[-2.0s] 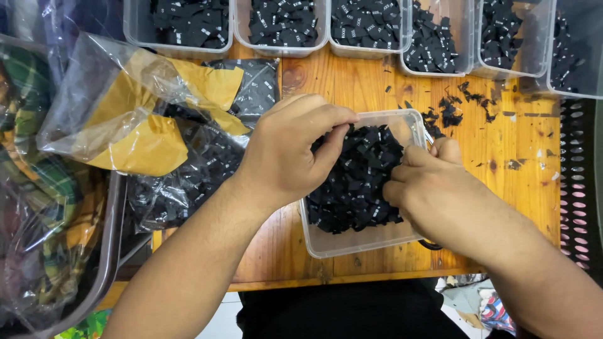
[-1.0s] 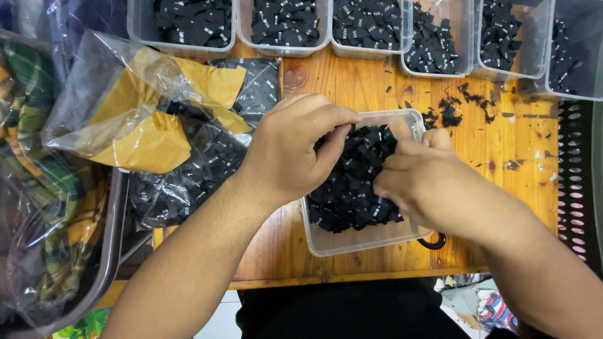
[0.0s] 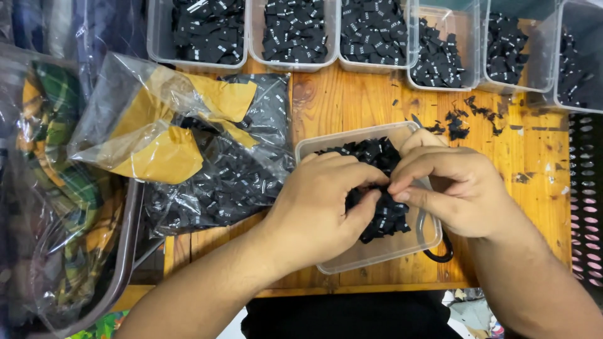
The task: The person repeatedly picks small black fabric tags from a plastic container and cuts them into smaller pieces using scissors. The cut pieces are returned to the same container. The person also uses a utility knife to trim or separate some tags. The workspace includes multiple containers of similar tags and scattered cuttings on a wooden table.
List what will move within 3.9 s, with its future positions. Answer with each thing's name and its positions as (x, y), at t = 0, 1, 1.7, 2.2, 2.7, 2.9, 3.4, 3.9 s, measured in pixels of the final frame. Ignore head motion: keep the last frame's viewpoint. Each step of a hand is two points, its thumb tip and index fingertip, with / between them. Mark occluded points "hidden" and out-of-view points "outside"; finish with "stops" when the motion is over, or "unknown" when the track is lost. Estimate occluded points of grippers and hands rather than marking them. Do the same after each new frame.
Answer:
large black scissors: (432, 221) (432, 221) (432, 221) (432, 221) (438, 188) (440, 190) (478, 197) (506, 160)
small black fabric tag: (386, 187) (382, 183) hidden hidden hidden hidden hidden (369, 140)
left hand: (378, 195)/(388, 183) (372, 189)/(378, 185) (367, 171)/(377, 154) (357, 173)/(363, 154) (350, 175)/(363, 156) (354, 174)/(368, 153) (355, 155)/(358, 143) (363, 147)/(366, 126)
right hand: (395, 197)/(393, 191) (403, 187)/(403, 179) (466, 119)/(463, 120) (448, 166)/(444, 136) (435, 241)/(452, 193) (429, 245)/(447, 188) (458, 239)/(479, 200) (417, 180)/(449, 155)

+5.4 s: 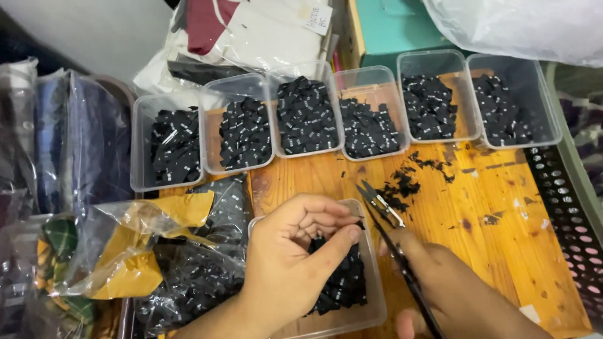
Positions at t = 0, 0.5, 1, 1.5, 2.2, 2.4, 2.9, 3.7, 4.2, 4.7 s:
large black scissors: (399, 258) (400, 212) (392, 205) (422, 199) (422, 205) (448, 238) (425, 309) (420, 297) stops
square clear plastic container of black tags: (322, 273) (329, 269) (318, 246) (296, 210) stops
small black fabric tag: (360, 224) (336, 247) (303, 278) (354, 291) (397, 301) (387, 285) (385, 267) stops
left hand: (356, 229)/(348, 213) (346, 230)/(346, 210) (298, 280)/(285, 265) (369, 328)/(379, 325) (389, 301)/(395, 301) (382, 288)/(382, 287) (382, 271)/(371, 257) (385, 276)/(368, 257) (383, 278)/(366, 256) (382, 277)/(362, 255)
right hand: (390, 327)/(383, 250) (372, 243)/(378, 207) (371, 225)/(368, 185) (387, 210)/(398, 172) (405, 217)/(410, 189) (441, 269)/(420, 218) outside/(396, 276) outside/(402, 273) outside/(404, 273) outside/(405, 276)

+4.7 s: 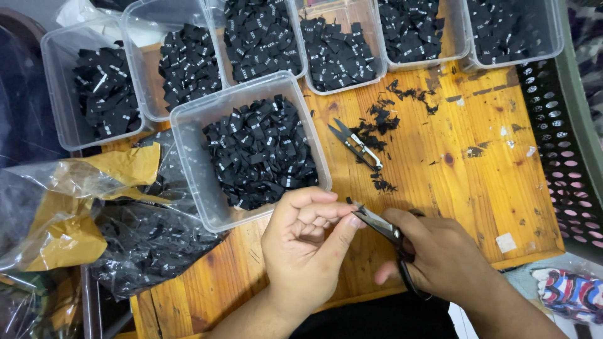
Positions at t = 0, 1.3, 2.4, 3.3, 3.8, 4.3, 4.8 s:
large black scissors: (396, 234) (428, 225) (446, 182) (408, 224) (387, 224) stops
small black fabric tag: (360, 209) (359, 210) (378, 214) (350, 205) stops
left hand: (356, 220)/(334, 198) (350, 217)/(345, 208) (378, 229)/(373, 215) (355, 213)/(358, 197) (351, 211)/(355, 201) stops
right hand: (372, 283)/(385, 216) (430, 274)/(391, 191) (393, 214)/(405, 168) (382, 280)/(395, 178) (353, 273)/(371, 198) (353, 271)/(379, 208) (352, 266)/(379, 212)

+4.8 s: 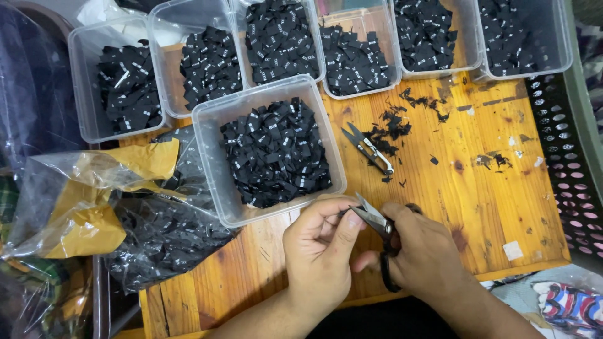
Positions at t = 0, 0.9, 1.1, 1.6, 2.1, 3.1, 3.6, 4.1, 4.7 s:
large black scissors: (387, 228) (444, 191) (427, 168) (425, 98) (233, 47) (436, 136) (448, 135) (440, 136) (398, 176)
square clear plastic container of black tags: (269, 151) (269, 151) (269, 151) (300, 181) stops
small black fabric tag: (356, 208) (378, 225) (365, 219) (363, 147) hidden hidden hidden hidden hidden
left hand: (356, 216)/(357, 206) (379, 234)/(370, 228) (364, 234)/(353, 214) (333, 243)/(343, 230) (324, 253)/(326, 234) (284, 174)/(296, 181) (298, 207)/(300, 217) (311, 204)/(310, 213) (336, 193)/(331, 193)
right hand: (354, 270)/(381, 218) (392, 228)/(395, 169) (380, 214)/(380, 158) (376, 146)/(386, 93) (232, 83)/(214, 42) (405, 146)/(408, 110) (415, 145)/(421, 107) (406, 148)/(417, 107) (362, 219)/(369, 140)

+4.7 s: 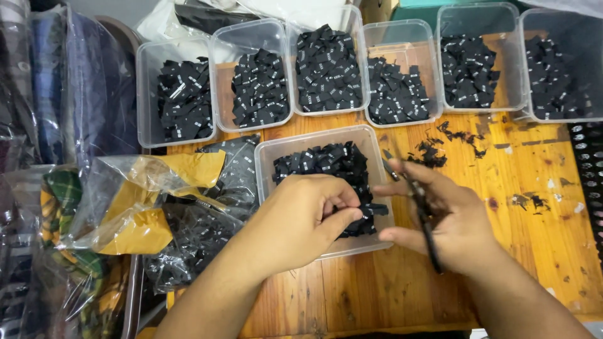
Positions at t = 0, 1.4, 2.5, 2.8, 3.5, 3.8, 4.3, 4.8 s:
large black scissors: (420, 202) (420, 196) (508, 158) (502, 159) (468, 168) (466, 171) (464, 170) (513, 274)
left hand: (360, 212)/(354, 212) (368, 203)/(367, 204) (354, 200)/(376, 187) (343, 181)/(354, 169) (333, 186)/(326, 179) (337, 183)/(346, 181) (319, 179)/(322, 187) (326, 180)/(334, 180)
right hand: (381, 240)/(394, 165) (380, 210)/(389, 167) (458, 171)/(480, 129) (451, 172)/(474, 133) (423, 181)/(440, 142) (422, 185)/(440, 143) (421, 186)/(437, 143) (558, 312)/(548, 336)

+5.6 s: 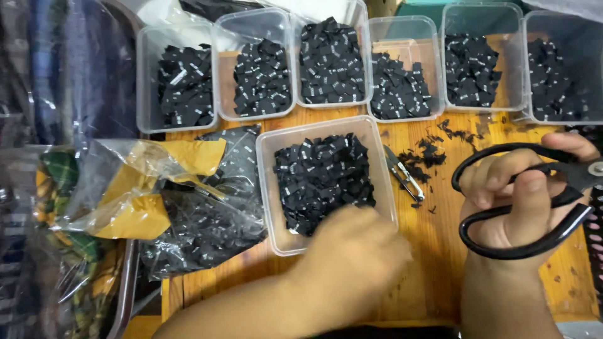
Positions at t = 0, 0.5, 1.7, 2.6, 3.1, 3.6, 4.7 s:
large black scissors: (579, 175) (566, 167) (497, 168) (488, 170) (408, 192) (432, 203) (439, 198)
square clear plastic container of black tags: (327, 185) (327, 185) (326, 170) (314, 177) stops
small black fabric tag: hidden hidden hidden hidden (360, 216) (374, 208) (383, 216)
left hand: (398, 253)/(388, 265) (362, 204)/(393, 183) (272, 168)/(281, 176) (309, 182)/(309, 183) (355, 211)/(350, 212) (349, 216)/(348, 213) (354, 210)/(358, 178)
right hand: (534, 173)/(553, 148) (527, 161)/(537, 141) (454, 168)/(465, 149) (426, 179)/(453, 150) (366, 218)/(390, 172) (383, 215)/(401, 176) (382, 225)/(403, 197)

